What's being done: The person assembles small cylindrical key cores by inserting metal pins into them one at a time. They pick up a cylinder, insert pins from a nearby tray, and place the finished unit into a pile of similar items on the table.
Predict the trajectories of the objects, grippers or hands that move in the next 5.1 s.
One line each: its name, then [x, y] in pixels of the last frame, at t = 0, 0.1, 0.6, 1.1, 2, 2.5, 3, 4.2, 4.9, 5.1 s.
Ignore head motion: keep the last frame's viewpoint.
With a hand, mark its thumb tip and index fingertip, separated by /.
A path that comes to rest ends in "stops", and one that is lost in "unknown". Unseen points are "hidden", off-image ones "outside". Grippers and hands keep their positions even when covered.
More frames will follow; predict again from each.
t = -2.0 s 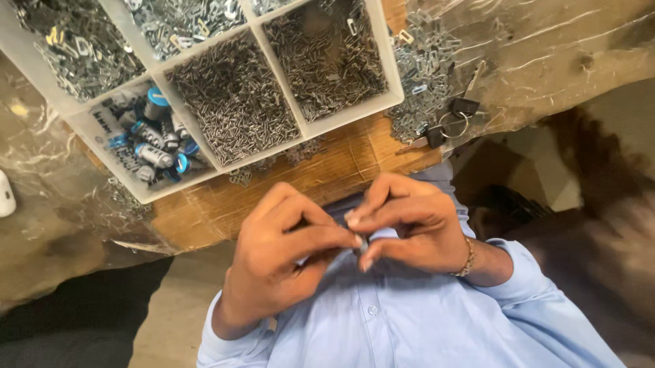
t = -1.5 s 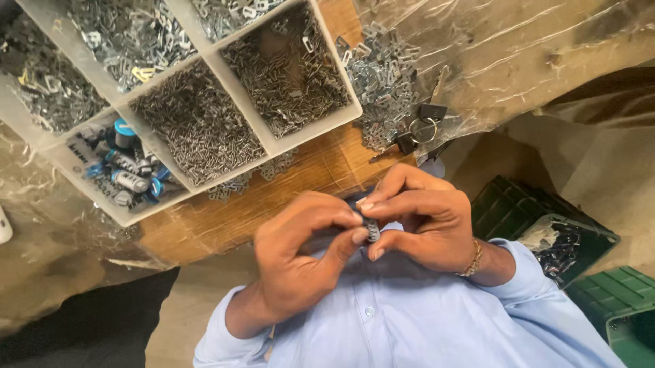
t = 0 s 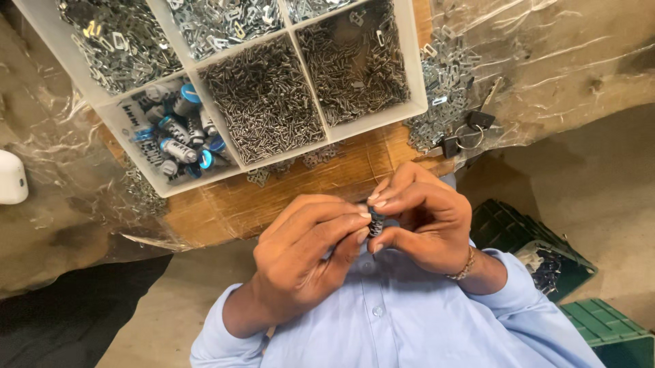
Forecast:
small grey key cylinder with blue cap: [375, 222] [376, 222] [368, 225] [360, 224] [360, 231] [376, 236] [429, 234] [470, 226] [456, 219] [451, 222]
left hand: [368, 232]/[362, 216] [371, 235]/[361, 216] [365, 231]/[355, 222] [359, 227]/[347, 221] [359, 220]/[341, 220] [360, 249]/[352, 228] unknown
right hand: [372, 243]/[381, 208] [370, 241]/[385, 214] [361, 238]/[377, 225] [360, 241]/[367, 219] [363, 250]/[360, 214] [385, 257]/[379, 222] [432, 262]/[432, 215] [463, 248]/[481, 208] [450, 241]/[466, 203] [447, 245]/[462, 206]

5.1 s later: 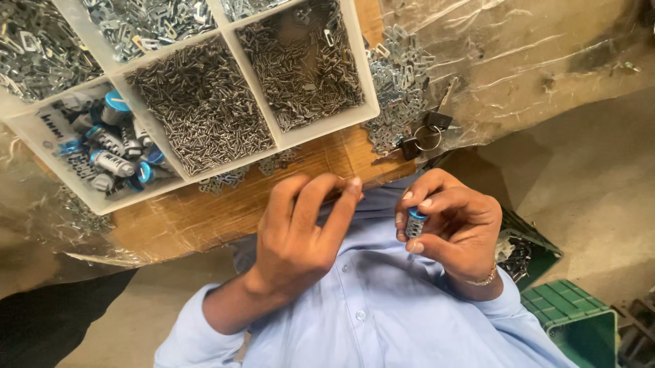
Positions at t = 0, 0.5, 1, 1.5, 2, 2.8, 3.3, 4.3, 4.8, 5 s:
small grey key cylinder with blue cap: [414, 223] [369, 228] [388, 222] [409, 232] [356, 232] [339, 235] [346, 227] [404, 228] [360, 229] [357, 232]
left hand: [351, 196]/[351, 182] [349, 238]/[348, 230] [363, 203]/[360, 171] [357, 194]/[348, 166] [333, 237]/[325, 230] [299, 225]/[278, 203] [307, 246]/[302, 238] [355, 183]/[333, 140] [324, 253]/[324, 243] [335, 255]/[341, 243]
right hand: [413, 246]/[424, 207] [365, 255]/[369, 213] [384, 250]/[390, 213] [406, 251]/[414, 214] [357, 255]/[361, 215] [341, 260]/[338, 220] [348, 248]/[349, 207] [401, 254]/[403, 214] [363, 248]/[364, 211] [357, 251]/[359, 215]

